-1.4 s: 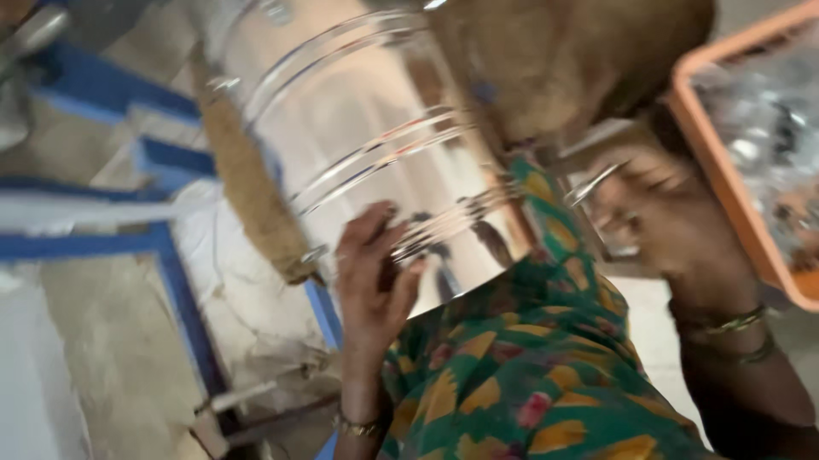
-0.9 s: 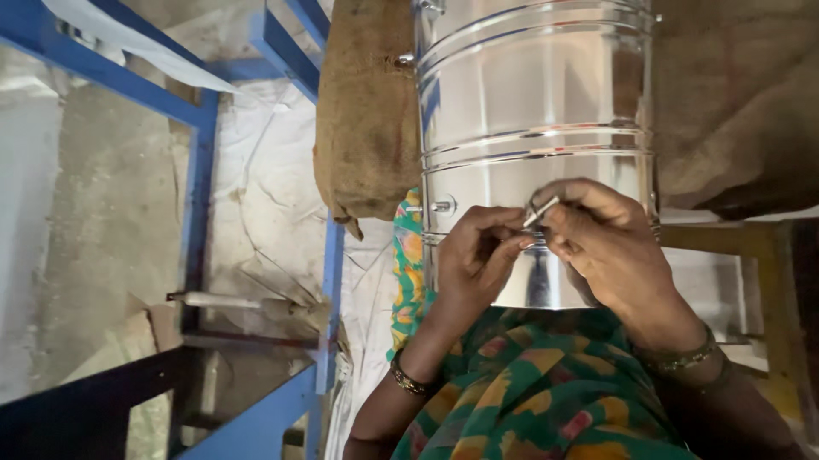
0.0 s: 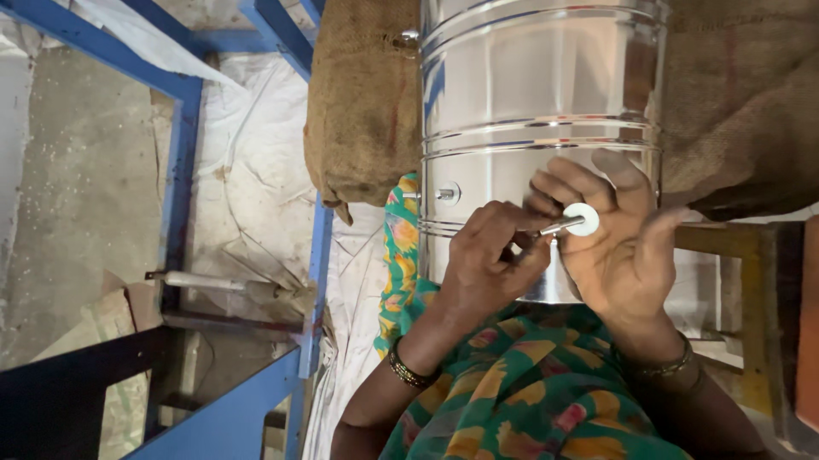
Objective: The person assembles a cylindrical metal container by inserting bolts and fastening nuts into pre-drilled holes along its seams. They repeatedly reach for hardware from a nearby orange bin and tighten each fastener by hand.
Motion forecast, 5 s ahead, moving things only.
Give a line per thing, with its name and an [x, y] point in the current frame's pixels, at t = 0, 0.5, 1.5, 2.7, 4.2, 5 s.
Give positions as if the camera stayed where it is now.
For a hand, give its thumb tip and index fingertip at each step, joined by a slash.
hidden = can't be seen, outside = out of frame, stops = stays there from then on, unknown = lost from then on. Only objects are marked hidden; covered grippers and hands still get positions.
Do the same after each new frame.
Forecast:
steel bolt: [561, 226] [545, 235] [519, 238] hidden hidden hidden
flat metal washer: [581, 220] [564, 231] [530, 228] hidden hidden hidden
small steel nut: hidden hidden hidden [577, 200] [553, 206] [552, 202]
left hand: [546, 237]/[541, 221] [543, 245]/[534, 230] [525, 248]/[510, 237] [572, 212]/[571, 194] [561, 211]/[563, 197] [557, 209]/[557, 196]
right hand: [688, 210]/[601, 158] [587, 230]/[654, 143] [539, 234]/[543, 221] [638, 241]/[631, 229] outside outside

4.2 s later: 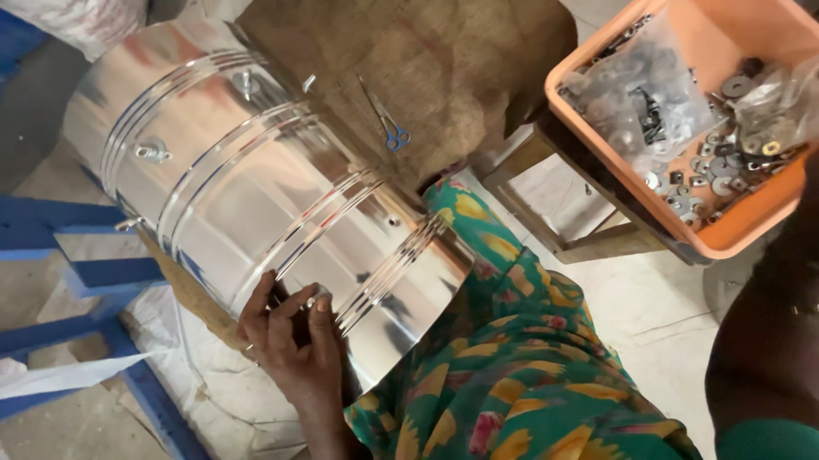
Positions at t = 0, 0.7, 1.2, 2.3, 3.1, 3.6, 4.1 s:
right hand: [742, 60]/[736, 53] [711, 65]/[708, 69] [635, 137]/[628, 144] [410, 286]/[407, 284] [411, 258]/[402, 257] [420, 252]/[410, 250] [433, 249]/[421, 243]

